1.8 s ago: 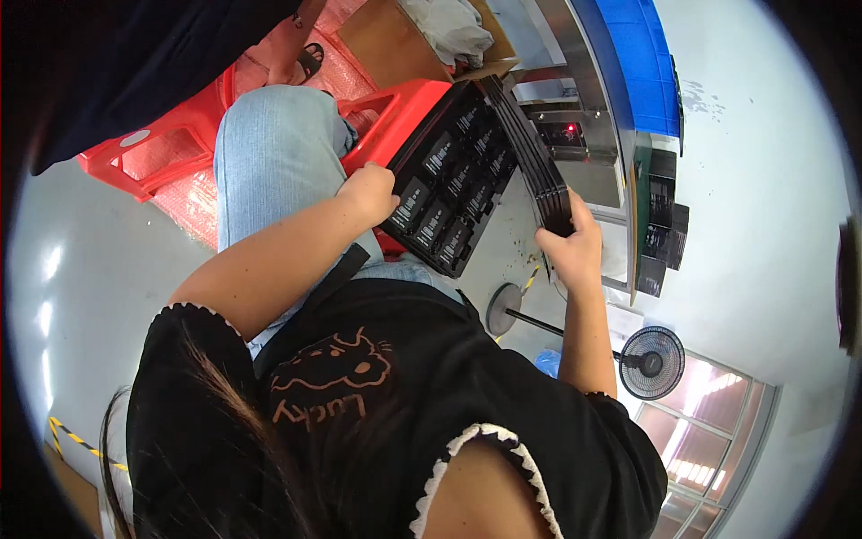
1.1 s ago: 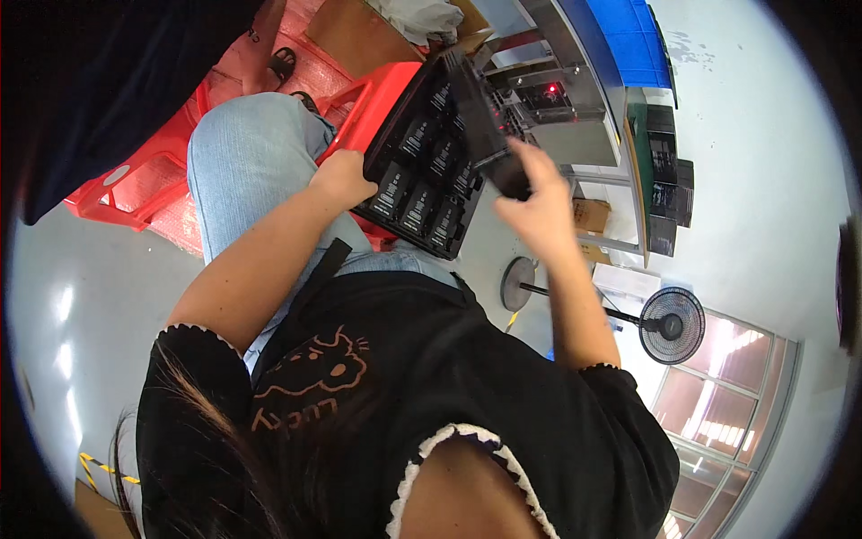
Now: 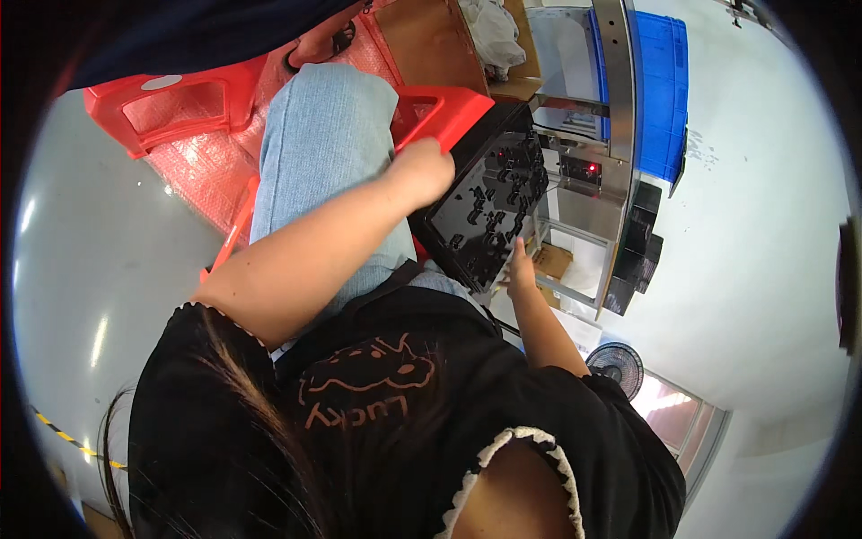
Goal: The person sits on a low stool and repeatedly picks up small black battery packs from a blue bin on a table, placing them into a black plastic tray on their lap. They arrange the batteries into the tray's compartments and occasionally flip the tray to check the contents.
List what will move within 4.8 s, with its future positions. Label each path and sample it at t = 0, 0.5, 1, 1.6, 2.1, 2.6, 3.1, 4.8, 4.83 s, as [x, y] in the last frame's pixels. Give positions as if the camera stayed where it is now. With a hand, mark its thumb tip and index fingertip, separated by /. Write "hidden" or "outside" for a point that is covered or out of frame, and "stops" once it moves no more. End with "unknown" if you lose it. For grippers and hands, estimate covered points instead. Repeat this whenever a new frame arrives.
stack of black plastic trays: [488, 199] [483, 193] [519, 200] [525, 199] [494, 198] [502, 192] stops
black battery pack: hidden hidden hidden hidden hidden [634, 137] [633, 166] hidden hidden
left hand: [444, 160]/[436, 165] [444, 201]/[438, 174] [469, 250]/[516, 239] [475, 242]/[519, 234] [425, 251]/[464, 242] [418, 277]/[452, 262] [423, 286]/[461, 271] [504, 192]/[520, 182] [509, 198]/[526, 189]
right hand: [514, 235]/[508, 246] [495, 238]/[474, 247] [525, 245]/[508, 242] [452, 227]/[468, 203] [534, 252]/[539, 241] [627, 149]/[649, 143] [613, 180]/[644, 153] [628, 216]/[629, 204] [658, 218]/[658, 209]

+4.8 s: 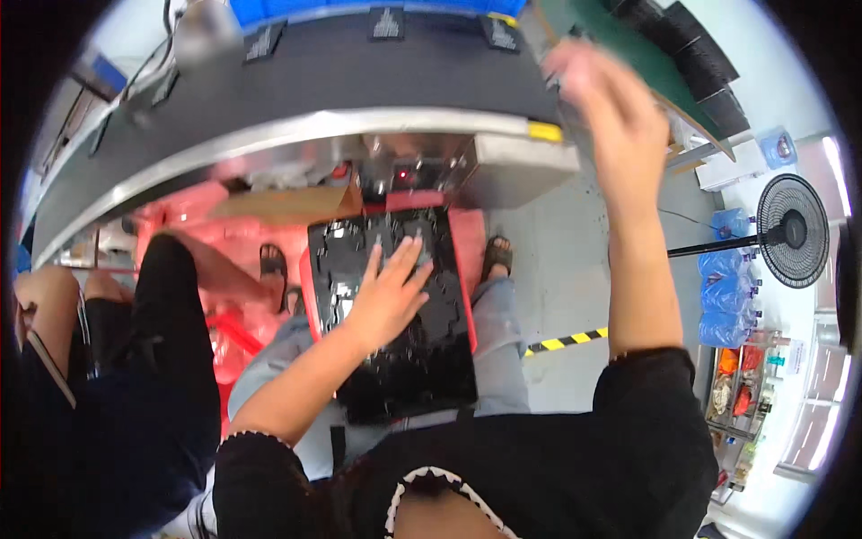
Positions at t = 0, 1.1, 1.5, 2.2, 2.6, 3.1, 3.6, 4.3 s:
black battery pack: [501, 34] [408, 315] [401, 316] stops
black battery pack: [387, 23] [387, 23] [387, 23] [487, 289] [443, 309] stops
black battery pack: [264, 42] [264, 42] [264, 42] [326, 242] [361, 319] stops
left hand: [421, 295]/[428, 265] [360, 279]/[357, 219] [379, 247]/[385, 214] [453, 65]/[452, 6] [360, 344]/[369, 290] [374, 348]/[373, 304] [442, 351]/[447, 310] [373, 385]/[352, 344]
right hand: [564, 76]/[557, 56] [408, 303]/[412, 285] [571, 28]/[599, 43] [484, 279]/[481, 255] [473, 266]/[469, 241] [517, 5]/outside [476, 7]/[478, 2] [391, 306]/[393, 276]

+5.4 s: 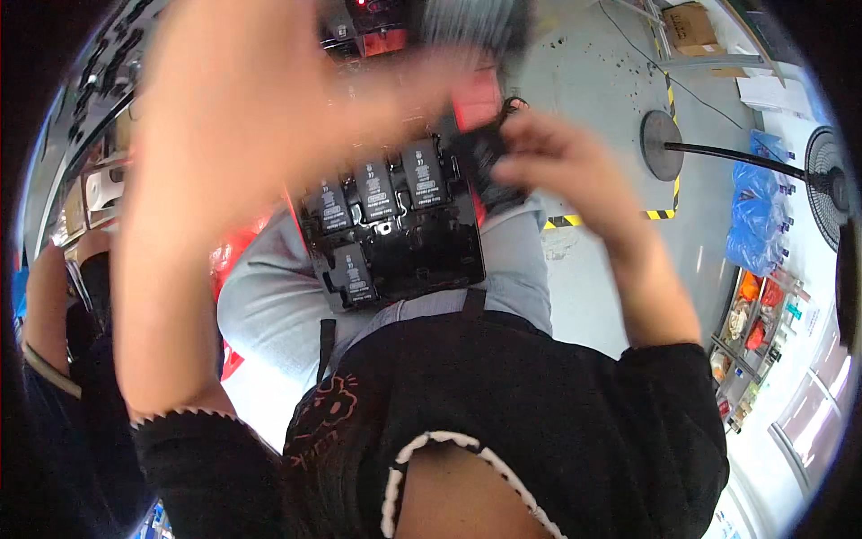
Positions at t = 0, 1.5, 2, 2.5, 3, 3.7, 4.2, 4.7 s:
single black plastic tray: hidden hidden [373, 160] [375, 203] [377, 172] [379, 182] [378, 197] [373, 197]
black battery pack: [488, 164] [440, 254] hidden hidden hidden hidden hidden hidden
right hand: [488, 168]/[485, 139] [438, 222]/[440, 197] [642, 127]/[575, 105] [434, 151]/[453, 129] [445, 132]/[447, 120] [441, 133]/[442, 123] [443, 148]/[445, 141] unknown

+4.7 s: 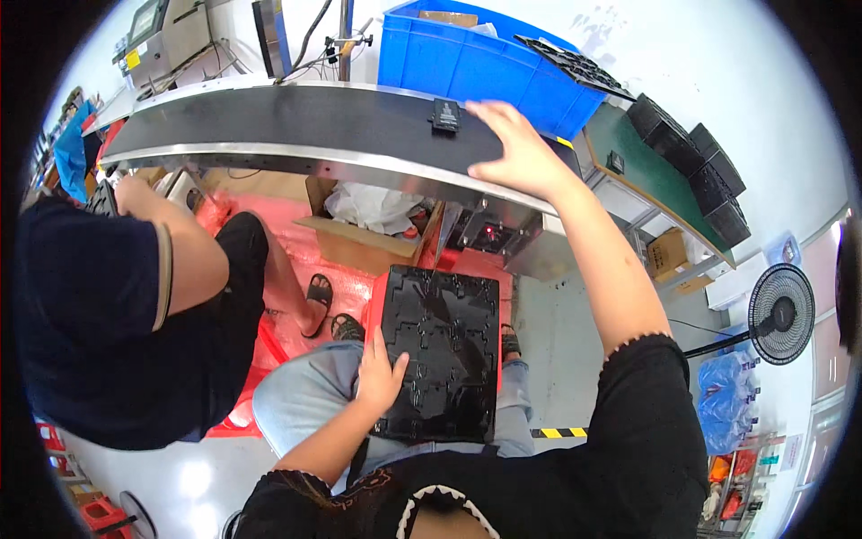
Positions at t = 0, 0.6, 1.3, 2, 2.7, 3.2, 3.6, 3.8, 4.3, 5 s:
black battery pack: [446, 116] [504, 122] [437, 302] [421, 289] [484, 294] [476, 306] [476, 296] stops
black battery pack: hidden hidden hidden hidden hidden hidden hidden [390, 107] [445, 105] [440, 353]
left hand: [403, 355]/[373, 327] [402, 359]/[376, 330] [425, 260]/[418, 233] [396, 279]/[390, 251] [418, 308]/[430, 271] [447, 305]/[457, 277] [443, 311]/[451, 286] [443, 312]/[450, 287] [387, 136]/[388, 109] [430, 140]/[417, 100]
right hand: [476, 178]/[469, 113] [499, 142]/[497, 106] [435, 327]/[440, 277] [420, 313]/[425, 259] [475, 320]/[485, 267] [482, 306]/[477, 284] [514, 191]/[508, 171] [460, 137]/[462, 94] [444, 126]/[439, 85] [446, 375]/[440, 335]

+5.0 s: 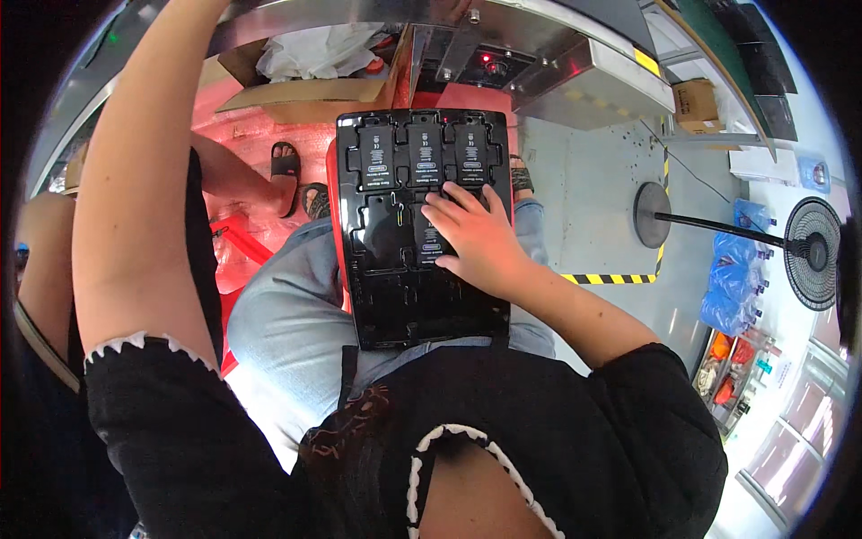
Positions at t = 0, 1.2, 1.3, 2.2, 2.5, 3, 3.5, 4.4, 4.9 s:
black battery pack: hidden outside outside [469, 230] [475, 236] stops
black battery pack: hidden hidden hidden [368, 227] [429, 301] [390, 311] [390, 315] stops
black battery pack: hidden hidden hidden hidden hidden hidden outside [465, 304] [430, 306]
left hand: outside [377, 189]/[380, 146] [320, 78]/[320, 23] outside [439, 318]/[427, 218] [413, 330]/[399, 282] [403, 316]/[399, 279] [384, 278]/[342, 242] [408, 293]/[392, 257]
right hand: [442, 261]/[427, 210] outside outside [478, 246]/[463, 206] [482, 251]/[472, 222] [524, 173]/[526, 130] outside [471, 310]/[455, 279] [432, 313]/[421, 268]

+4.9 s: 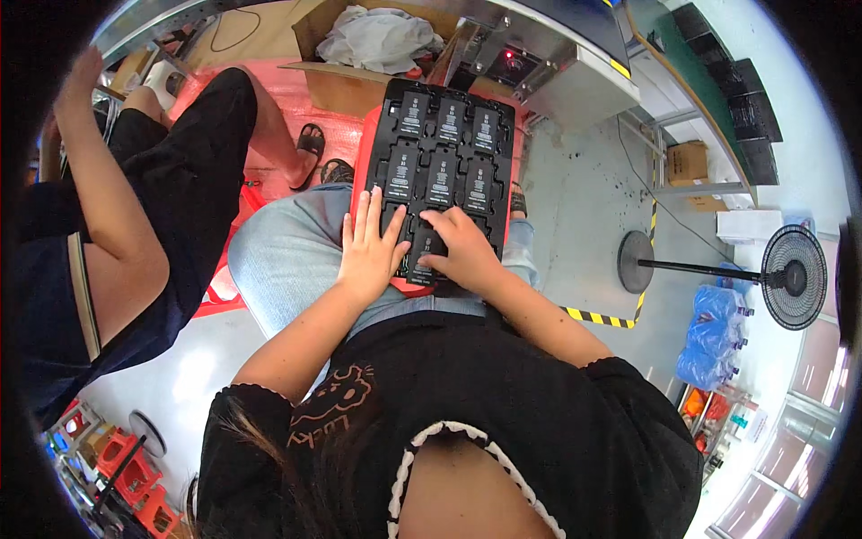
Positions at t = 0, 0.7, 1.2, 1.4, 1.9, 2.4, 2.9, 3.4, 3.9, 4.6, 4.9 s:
black battery pack: hidden hidden hidden hidden hidden hidden hidden outside [471, 247] [464, 248] [464, 248]
left hand: [407, 247]/[402, 207] [442, 272]/[442, 226] [444, 257]/[437, 214] [440, 230]/[418, 184] [440, 226]/[422, 178] [431, 213]/[407, 171] [433, 220]/[406, 173] [409, 230]/[386, 180] [390, 218]/[364, 175] [370, 207]/[345, 181] [371, 212]/[361, 186]
right hand: [427, 264]/[426, 215] [453, 274]/[449, 232] outside unknown

